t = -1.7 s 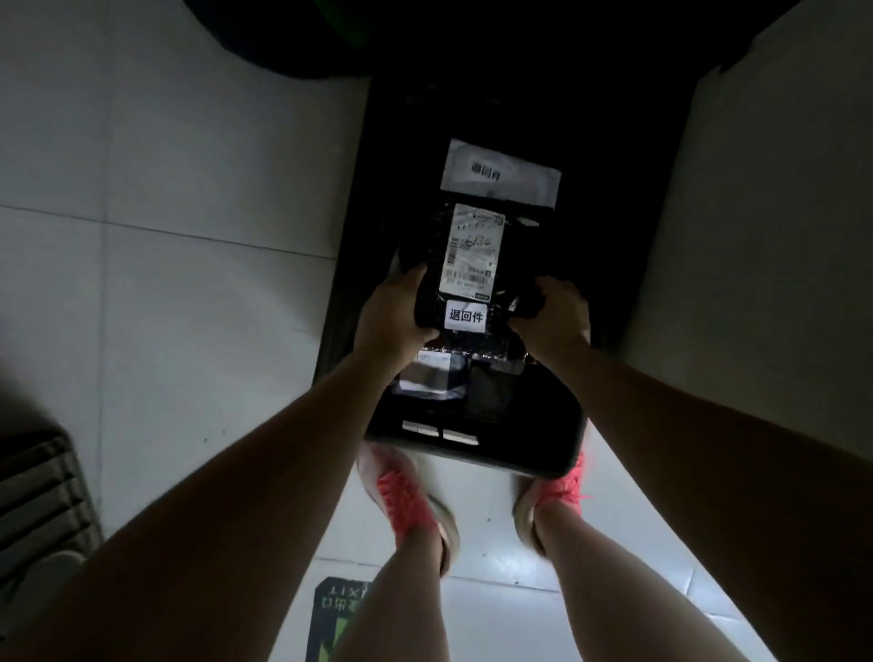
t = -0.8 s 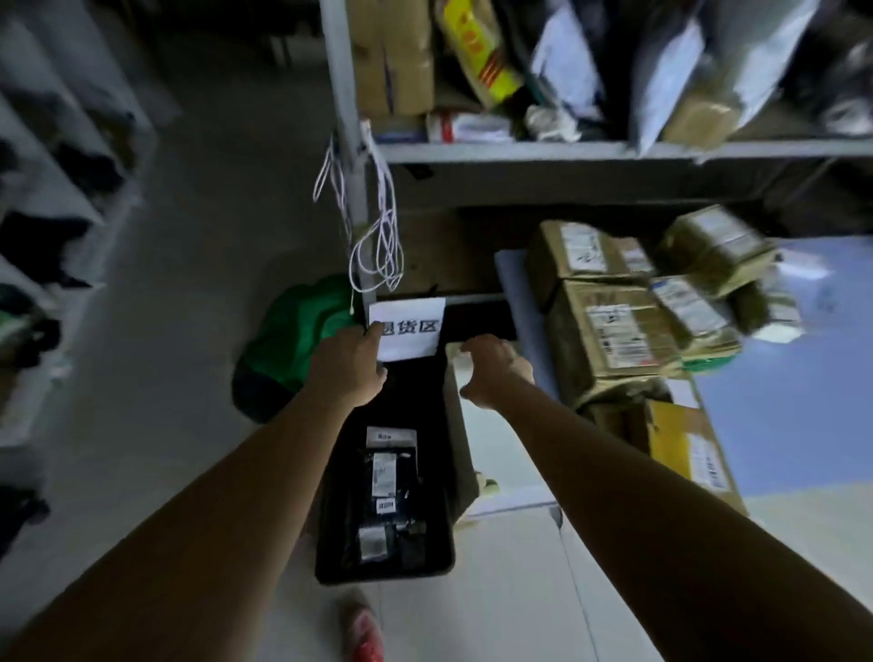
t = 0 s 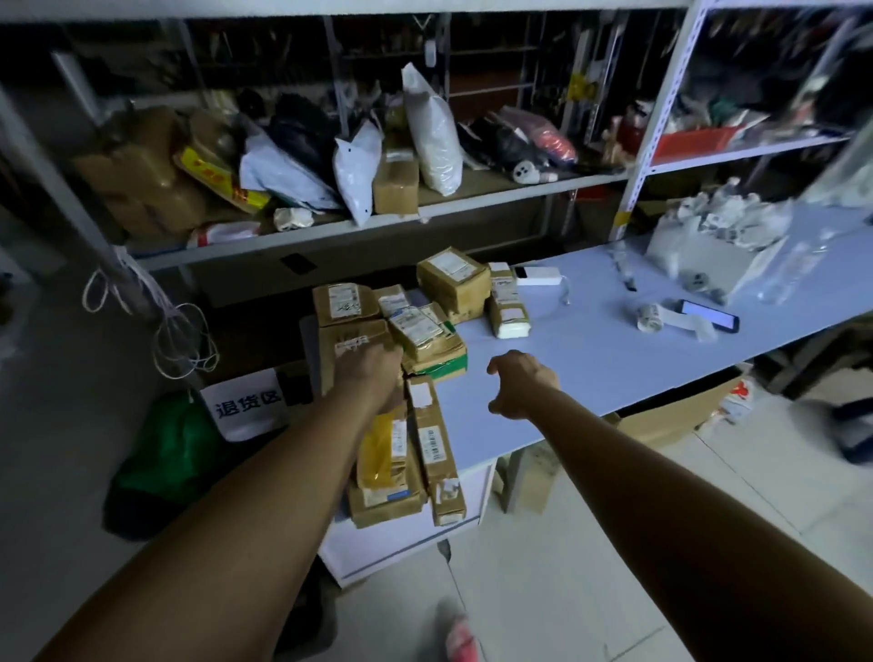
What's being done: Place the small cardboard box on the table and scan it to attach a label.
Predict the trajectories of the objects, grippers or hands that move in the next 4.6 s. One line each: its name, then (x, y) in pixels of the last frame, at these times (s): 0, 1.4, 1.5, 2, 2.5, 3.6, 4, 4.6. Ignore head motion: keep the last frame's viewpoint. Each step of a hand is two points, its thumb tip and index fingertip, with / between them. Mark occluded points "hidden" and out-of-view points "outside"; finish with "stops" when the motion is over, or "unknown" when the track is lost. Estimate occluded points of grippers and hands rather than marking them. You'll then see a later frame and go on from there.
small cardboard box with white label: (453, 283) (463, 270) (472, 265) (584, 284) (628, 328) (630, 326) (619, 314) (596, 313)
black handheld phone scanner: (709, 315) (709, 315) (709, 315) (709, 315) (709, 315) (697, 322) (684, 293) (662, 308)
left hand: (396, 388)/(395, 366) (471, 278)/(460, 274) (479, 274)/(471, 269) (586, 294)/(570, 282) (630, 333)/(620, 328) (679, 330)/(615, 341) (658, 325)/(608, 320) (631, 329)/(583, 312)
right hand: (493, 401)/(488, 365) (483, 271)/(481, 271) (493, 268)/(491, 266) (609, 295)/(608, 294) (656, 337)/(650, 336) (686, 323)/(687, 308) (670, 294)/(676, 278) (663, 323)/(630, 297)

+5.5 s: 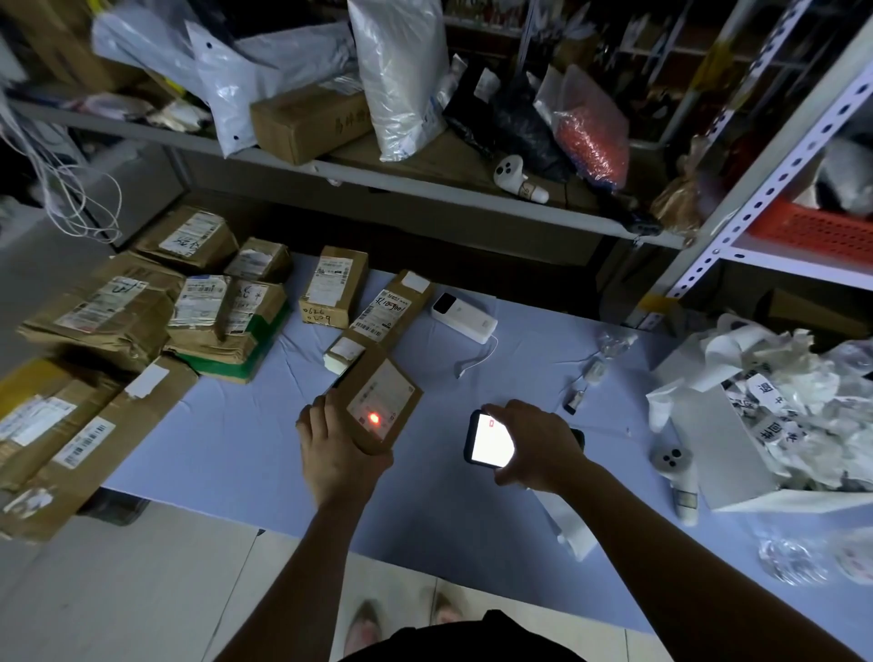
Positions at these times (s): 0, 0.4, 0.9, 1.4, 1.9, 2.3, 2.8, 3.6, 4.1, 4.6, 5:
small cardboard box with white label: (377, 400) (415, 412) (455, 437) (474, 441) stops
black handheld phone scanner: (518, 444) (571, 471) (624, 526) (637, 536) (629, 516) stops
white strip of sticker labels: (567, 523) (567, 523) (567, 523) (567, 523) (547, 490) (550, 506) (541, 506) (522, 503) (531, 506) (526, 507) (521, 505)
left hand: (394, 451)/(340, 393) (437, 459)/(378, 411) (485, 473)/(419, 447) (482, 467)/(436, 456) (536, 475)/(531, 463) (535, 455)/(535, 454) (535, 463)/(528, 456) (515, 465)/(517, 459) (517, 472)/(516, 471) (519, 456)/(517, 446) (519, 458)/(522, 451)
right hand: (484, 475)/(482, 403) (536, 457)/(568, 433) (596, 506)/(637, 489) (578, 463)/(596, 454) (547, 464)/(544, 462) (543, 452)/(533, 461) (533, 459)/(534, 466) (522, 467)/(523, 475) (527, 466)/(524, 463) stops

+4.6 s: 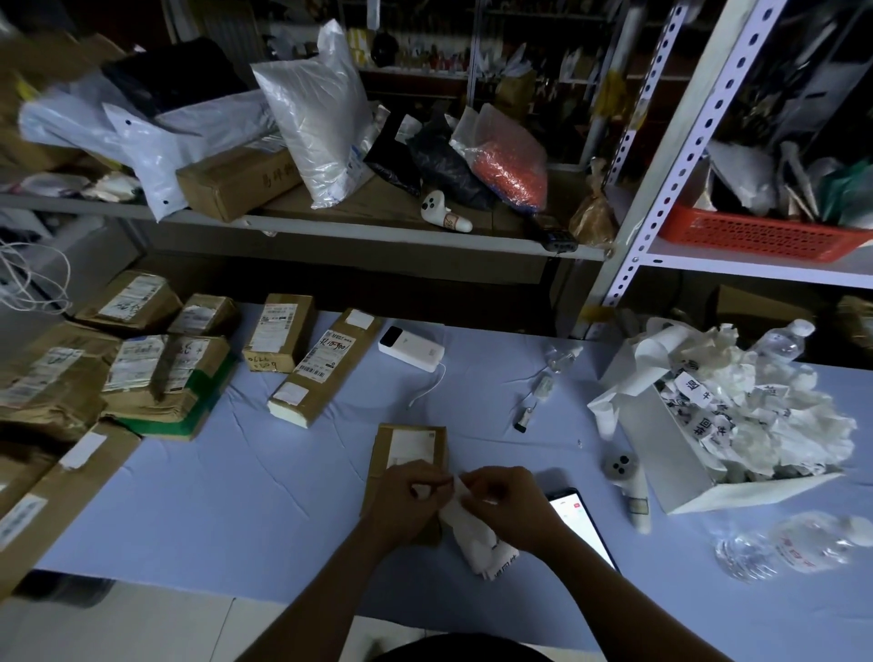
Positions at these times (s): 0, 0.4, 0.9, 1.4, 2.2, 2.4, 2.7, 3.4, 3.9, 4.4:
small cardboard box with white label: (406, 467) (406, 467) (406, 467) (406, 467) (406, 467) (406, 467) (406, 467) (403, 472) (180, 537) outside
white strip of sticker labels: (475, 535) (471, 533) (477, 515) (482, 545) stops
white return sticker: hidden hidden (421, 460) (427, 440) (415, 438) (412, 438) (407, 441) (406, 446) (184, 495) outside
left hand: (451, 483)/(451, 473) (451, 485)/(455, 478) (412, 450)/(418, 455) (438, 462)/(424, 436) (404, 430)/(405, 433) (397, 430)/(399, 435) (395, 427)/(392, 426) (389, 481)/(380, 471) (165, 551)/(149, 531) outside
right hand: (463, 491)/(461, 490) (464, 493)/(460, 494) (491, 492)/(487, 488) (432, 432)/(441, 413) (425, 441)/(431, 421) (425, 438)/(423, 426) (422, 441)/(419, 439) (423, 472)/(425, 465) (214, 518)/(220, 507) outside

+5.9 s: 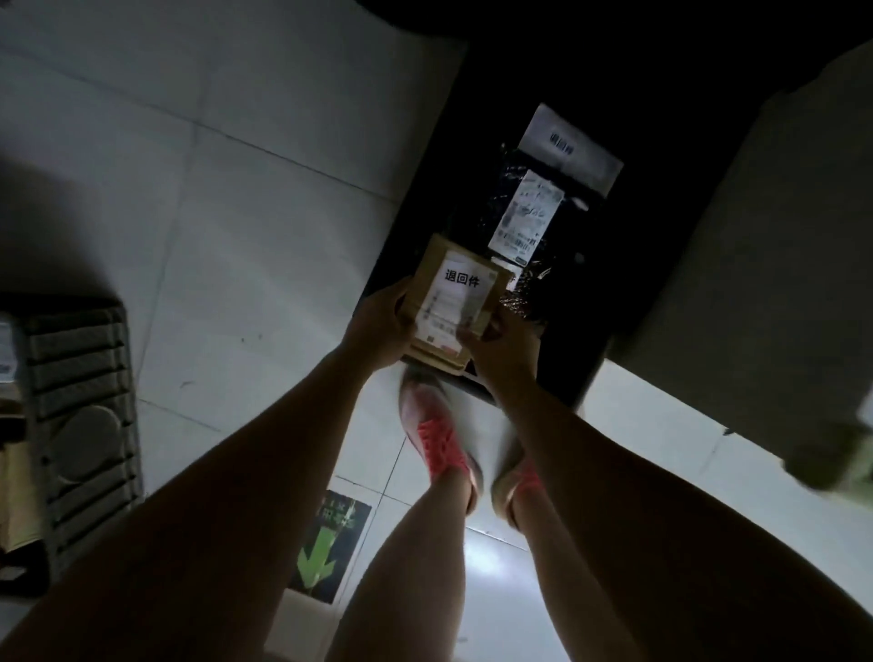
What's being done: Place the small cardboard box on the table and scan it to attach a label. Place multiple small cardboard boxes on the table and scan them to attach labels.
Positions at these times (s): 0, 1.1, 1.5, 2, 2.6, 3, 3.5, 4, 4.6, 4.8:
white return sticker: (461, 277) (441, 280) (441, 280) (441, 280) (441, 280) hidden hidden hidden hidden hidden

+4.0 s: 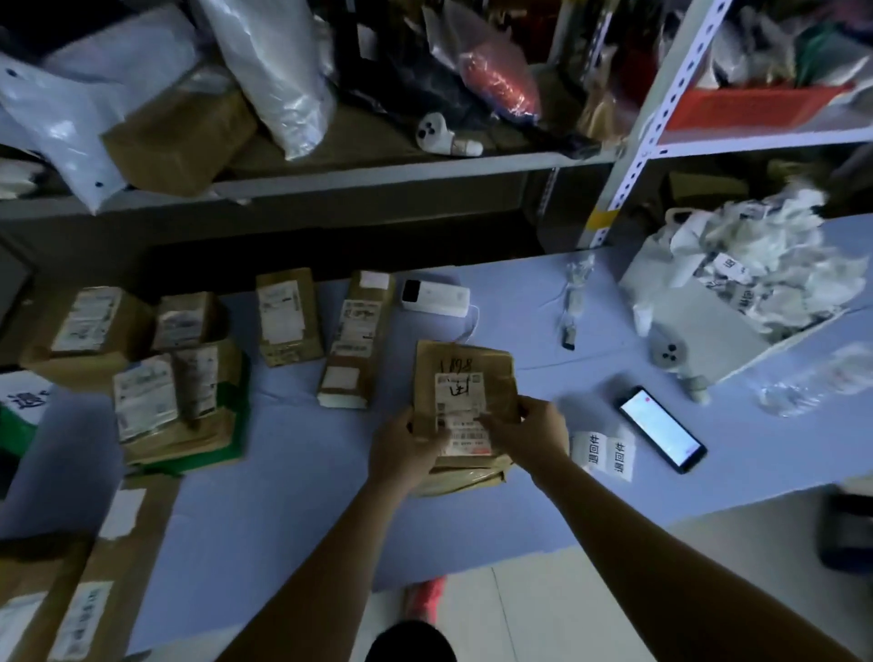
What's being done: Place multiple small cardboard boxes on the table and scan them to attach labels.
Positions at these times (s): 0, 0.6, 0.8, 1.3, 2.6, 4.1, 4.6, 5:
worn cardboard box with handwriting: (464, 414) (482, 386) (491, 388) (494, 395) (493, 398) (510, 383) (514, 378) (523, 376)
black handheld phone scanner: (662, 429) (656, 432) (655, 430) (597, 364) (606, 370) (648, 401) (645, 412) (657, 400)
left hand: (454, 426)/(437, 420) (510, 395)/(453, 385) (532, 408)/(456, 389) (527, 430)/(472, 409) (519, 427)/(464, 412) (533, 416)/(474, 396) (535, 412)/(470, 400) (527, 406)/(482, 365)
right hand: (481, 414)/(494, 411) (612, 419)/(618, 376) (630, 434)/(645, 391) (559, 373)/(558, 338) (581, 412)/(550, 359) (616, 416)/(607, 362) (585, 404)/(581, 375) (583, 424)/(568, 408)

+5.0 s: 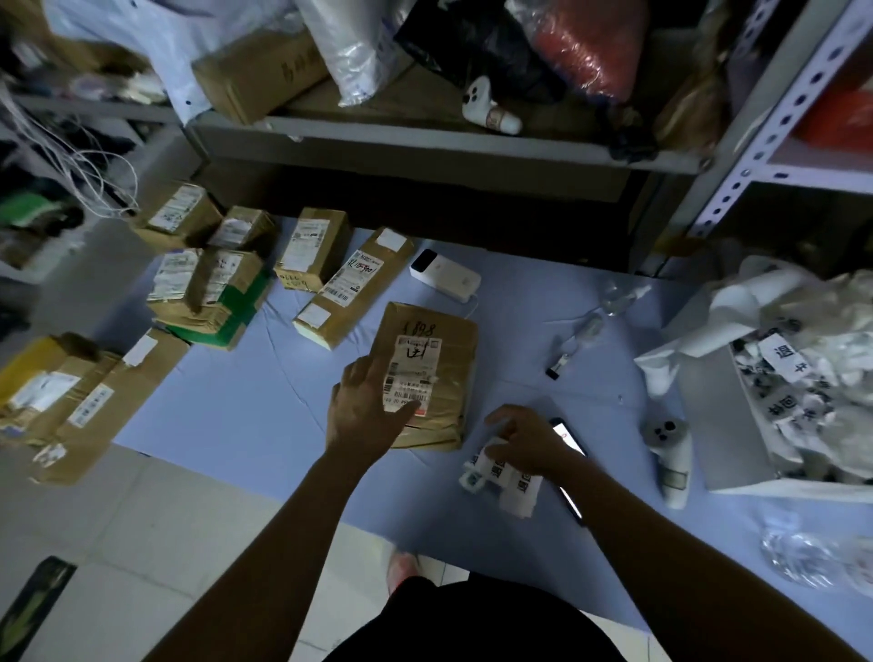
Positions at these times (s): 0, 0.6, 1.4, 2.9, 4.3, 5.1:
worn cardboard box with handwriting: (423, 375) (410, 378) (410, 378) (410, 378) (384, 385) outside
white strip of sticker labels: (502, 478) (507, 433) (498, 429) (499, 457) (499, 457) hidden
white return sticker: hidden hidden hidden (421, 346) (391, 333) outside
left hand: (417, 405)/(391, 349) (514, 431)/(496, 375) (496, 381)/(496, 391) (407, 342)/(405, 339) (371, 394)/(377, 362) outside
right hand: (491, 452)/(491, 431) (518, 378)/(521, 377) (502, 391)/(514, 351) (430, 350)/(433, 347) (403, 381)/(427, 376) outside

